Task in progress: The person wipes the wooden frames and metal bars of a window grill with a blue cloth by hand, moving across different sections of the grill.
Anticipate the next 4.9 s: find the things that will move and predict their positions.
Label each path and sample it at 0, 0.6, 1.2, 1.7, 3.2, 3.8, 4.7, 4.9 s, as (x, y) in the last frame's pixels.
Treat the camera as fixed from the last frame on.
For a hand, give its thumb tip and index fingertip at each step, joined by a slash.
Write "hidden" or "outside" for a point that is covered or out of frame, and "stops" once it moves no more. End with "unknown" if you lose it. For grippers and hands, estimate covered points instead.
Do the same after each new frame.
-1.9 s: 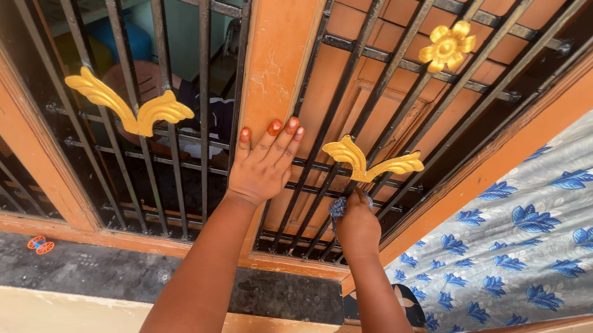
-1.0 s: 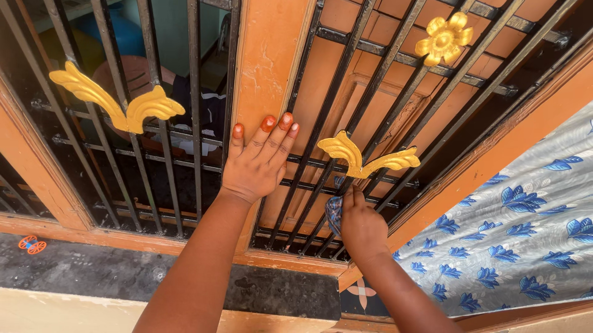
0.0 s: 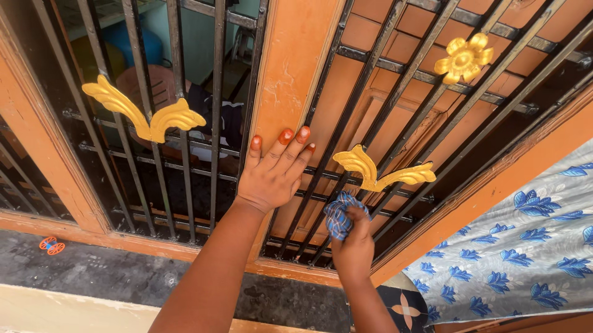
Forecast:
blue checked cloth: (340, 216) (334, 210) (332, 204) (334, 220) (329, 225) (304, 204) (299, 215) (290, 200)
right hand: (334, 229)/(348, 206) (330, 233)/(343, 196) (335, 231)/(341, 195) (340, 233)/(339, 212) (315, 225)/(322, 219) (302, 211)/(311, 187) (293, 224)/(307, 201) (292, 214)/(290, 191)

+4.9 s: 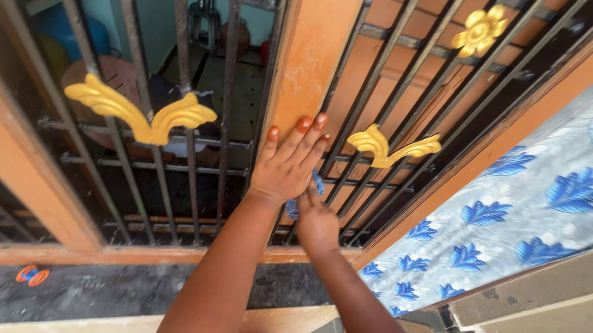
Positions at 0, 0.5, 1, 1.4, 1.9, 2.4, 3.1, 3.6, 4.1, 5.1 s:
blue checked cloth: (305, 193) (301, 195) (304, 206) (316, 174) (325, 162) (327, 156) (322, 177) (321, 178) (359, 181) (350, 187)
left hand: (314, 152)/(323, 130) (313, 152)/(321, 129) (314, 153)/(319, 133) (313, 159)/(323, 137) (321, 175)/(321, 136) (326, 174)/(322, 134) (320, 161)/(322, 134) (322, 161)/(323, 134) (319, 159)/(321, 135) (319, 155)/(320, 131)
right hand: (308, 206)/(304, 184) (304, 211)/(301, 187) (301, 223)/(300, 194) (312, 196)/(318, 156) (310, 190)/(317, 156) (307, 176)/(315, 151) (333, 177)/(339, 150) (335, 178)/(339, 152) (350, 203)/(362, 171) (347, 196)/(366, 161)

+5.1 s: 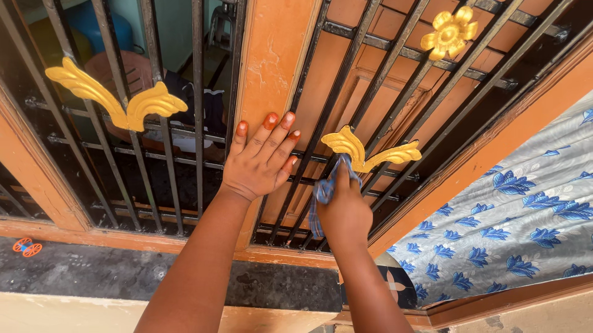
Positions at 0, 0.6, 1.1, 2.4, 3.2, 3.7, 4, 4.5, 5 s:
blue checked cloth: (327, 190) (326, 210) (320, 204) (372, 176) (369, 179) (387, 175) (382, 177) (384, 181) (423, 170)
left hand: (293, 154)/(295, 130) (318, 210)/(326, 189) (296, 198)/(331, 192) (324, 162)/(337, 139) stops
right hand: (323, 198)/(345, 164) (317, 199)/(331, 187) (319, 239)/(315, 207) (369, 189)/(376, 171) (374, 194)/(374, 176) (395, 190)/(397, 170) (390, 189)/(391, 168) (395, 195)/(393, 170) (398, 184)/(424, 165)

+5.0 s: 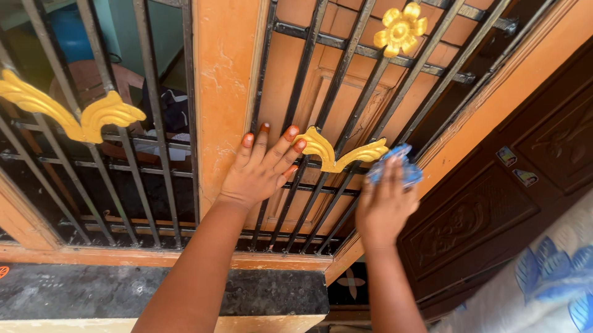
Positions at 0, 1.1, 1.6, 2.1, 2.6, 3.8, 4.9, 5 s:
blue checked cloth: (396, 166) (380, 174) (364, 181) (368, 179) (364, 201) (356, 158) (339, 202) (340, 193)
right hand: (373, 181)/(396, 161) (371, 196)/(385, 175) (366, 186)/(389, 175) (373, 185)/(379, 177) (371, 204)/(361, 201) (324, 177)/(356, 156) (335, 206)/(346, 193) (341, 200)/(353, 183)

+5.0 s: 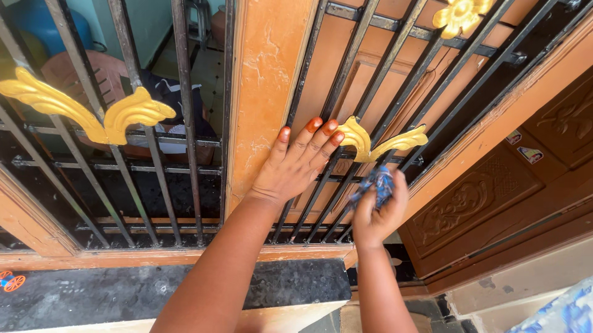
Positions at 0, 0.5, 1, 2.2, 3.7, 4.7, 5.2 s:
blue checked cloth: (375, 186) (324, 196) (336, 166) (307, 191) (338, 132) (394, 151) (403, 130)
left hand: (322, 158)/(340, 132) (321, 158)/(338, 132) (334, 176)/(334, 132) (292, 196)/(292, 125) (303, 169)/(297, 133) (307, 176)/(304, 138) (306, 173)/(303, 136)
right hand: (376, 193)/(391, 175) (322, 210)/(332, 187) (317, 178)/(332, 156) (314, 203)/(306, 186) (335, 143)/(337, 128) (403, 141)/(429, 127) (439, 111)/(485, 93)

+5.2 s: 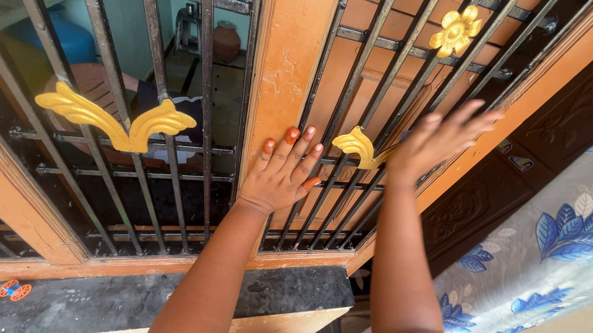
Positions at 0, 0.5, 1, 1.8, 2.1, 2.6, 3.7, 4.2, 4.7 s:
blue checked cloth: (405, 137) (388, 143) (434, 152) (409, 150) (425, 147) (434, 154) (411, 157) (370, 170) (377, 163)
right hand: (437, 119)/(476, 104) (397, 143)/(422, 125) (478, 164)/(490, 149) (387, 165)/(399, 158) (416, 148)/(430, 133) (421, 152)/(433, 144) (407, 164)/(415, 152) (373, 176)/(375, 164) (376, 173)/(379, 159)

